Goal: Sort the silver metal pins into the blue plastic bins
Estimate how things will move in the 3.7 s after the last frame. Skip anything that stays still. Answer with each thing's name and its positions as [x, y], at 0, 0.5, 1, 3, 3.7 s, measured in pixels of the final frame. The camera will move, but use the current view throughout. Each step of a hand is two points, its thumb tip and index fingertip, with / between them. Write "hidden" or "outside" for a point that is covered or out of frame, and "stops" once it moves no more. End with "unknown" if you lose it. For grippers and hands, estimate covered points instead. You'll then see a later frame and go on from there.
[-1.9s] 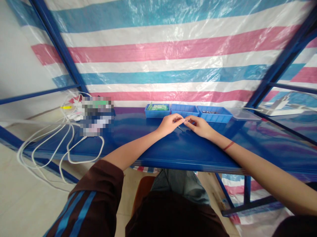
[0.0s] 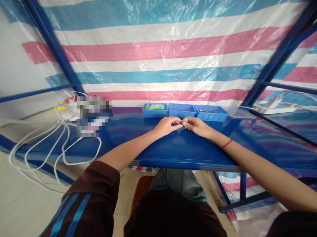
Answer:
silver metal pin: [182, 124] [183, 120] [183, 117] hidden hidden
left hand: [182, 126]/[182, 123] [184, 123]/[183, 123] [180, 119]/[180, 119] [188, 133]/[193, 126] [147, 118]/[148, 117]
right hand: [181, 124]/[183, 126] [184, 121]/[184, 119] [185, 119]/[184, 117] unknown

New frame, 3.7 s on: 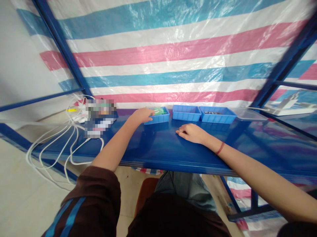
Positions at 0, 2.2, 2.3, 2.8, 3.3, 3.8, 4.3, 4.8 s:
blue plastic bin: [158, 116] [194, 130] [197, 130] [206, 106] [153, 100] [157, 112] [163, 112] [158, 111]
bunch of small green plastic bags: [158, 112] [184, 135] [185, 136] [200, 135] [200, 135] [191, 132] [188, 133] [188, 133]
right hand: [177, 132]/[184, 138] [184, 123]/[186, 106] [185, 124]/[187, 107] [194, 115]/[208, 85] [209, 128]/[211, 113] [203, 135]/[201, 121] [193, 141]/[188, 124] [189, 142]/[186, 124]

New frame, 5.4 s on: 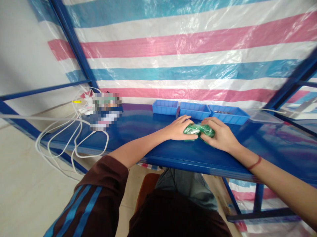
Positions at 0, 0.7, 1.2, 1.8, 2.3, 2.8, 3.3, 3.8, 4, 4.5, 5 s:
blue plastic bin: [195, 111] [195, 111] [195, 111] [195, 111] [193, 110] [206, 98] [212, 121] [212, 119] [216, 125] [202, 126] [206, 125]
bunch of small green plastic bags: [199, 131] [199, 132] [198, 135] [199, 134] [204, 134] [206, 133] [206, 136] [204, 135] [201, 134] [203, 138] [204, 138]
small batch of silver metal pins: hidden hidden hidden hidden hidden hidden [202, 126] [201, 124] [204, 128] [199, 130] [194, 133]
left hand: [196, 139]/[194, 125] [196, 131]/[195, 123] [195, 134]/[197, 121] [194, 134]/[190, 126] [195, 141]/[194, 129] [196, 139]/[193, 129] [191, 127]/[191, 125] [187, 121]/[187, 121] [184, 118]/[184, 118] [187, 120]/[187, 118] [188, 121]/[188, 119]
right hand: [202, 133]/[199, 126] [200, 130]/[197, 125] [196, 142]/[195, 122] [203, 136]/[197, 127] [199, 115]/[197, 110] [218, 98]/[213, 95] [216, 119]/[216, 118] [212, 118]/[216, 114] [213, 121]/[217, 119] [190, 122]/[198, 120] [186, 124]/[195, 121]

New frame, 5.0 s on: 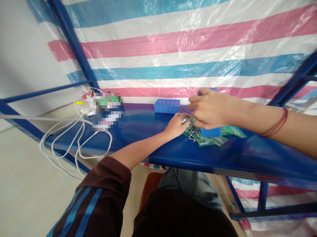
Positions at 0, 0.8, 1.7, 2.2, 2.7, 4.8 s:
blue plastic bin: [211, 124] [219, 80] [198, 107] stops
blue plastic bin: [235, 113] [235, 113] [235, 113] [235, 113] [235, 113] [243, 105]
bunch of small green plastic bags: [208, 137] [201, 131] [201, 131] [201, 131] [201, 131] [216, 131]
pile of silver metal pins: [229, 110] [229, 110] [229, 110] [229, 110] [229, 110] [241, 107]
left hand: [191, 120]/[190, 118] [176, 109]/[174, 101] [183, 111]/[180, 105] [185, 109]/[186, 105] [185, 111]/[179, 107] [209, 143]/[206, 123]
right hand: [189, 122]/[199, 120] [219, 71]/[225, 67] [203, 109]/[200, 108] [203, 110]/[200, 108] [204, 110]/[199, 108] [262, 96]/[262, 100]

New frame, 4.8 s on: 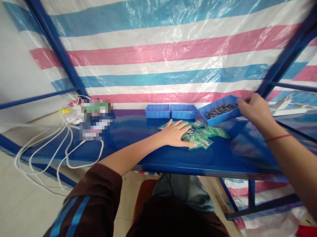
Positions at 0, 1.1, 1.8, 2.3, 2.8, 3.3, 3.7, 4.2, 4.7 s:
blue plastic bin: [221, 111] [186, 101] [215, 97] [218, 114] [214, 114] [210, 112] stops
bunch of small green plastic bags: [199, 135] [192, 140] stops
pile of silver metal pins: [220, 111] [194, 134] [194, 129] [194, 129] [194, 129] [194, 129] [194, 129] [189, 133] [188, 130]
left hand: [195, 147]/[193, 127] [204, 139]/[204, 126] [206, 143]/[203, 132] [216, 159]/[221, 149] [217, 164]/[217, 164] [219, 158]/[222, 160] [190, 127]/[194, 128] [188, 125]/[187, 125] [186, 123]/[185, 119]
right hand: [237, 101]/[239, 104] [189, 105]/[183, 106] [218, 86]/[221, 83] [234, 110]/[234, 113] [228, 110]/[234, 111] [224, 110]/[228, 112] [214, 104]/[217, 104] [186, 135]/[184, 123] [187, 121]/[191, 125]

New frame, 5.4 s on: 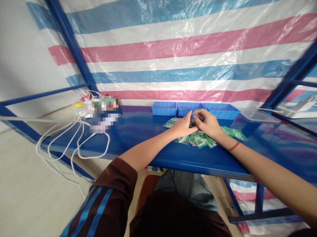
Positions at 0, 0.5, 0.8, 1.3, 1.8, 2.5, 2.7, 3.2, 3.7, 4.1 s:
bunch of small green plastic bags: [199, 138] [199, 138] [199, 138] [199, 138] [200, 136] [198, 131] [198, 132] [193, 134] [195, 133] [193, 131]
pile of silver metal pins: [196, 121] [204, 126] [204, 125] [204, 124] [200, 126] [197, 126] [196, 125] [191, 127] stops
left hand: [199, 128]/[194, 111] [199, 130]/[200, 123] [196, 128]/[198, 123] [193, 121]/[200, 118] [191, 144]/[191, 123] [189, 127]/[190, 121] [191, 128]/[187, 117] [192, 123]/[187, 113] [191, 140]/[191, 117] [192, 126]/[193, 119]
right hand: [194, 117]/[193, 115] [201, 132]/[197, 123] [200, 131]/[196, 125] [200, 123]/[197, 119] unknown

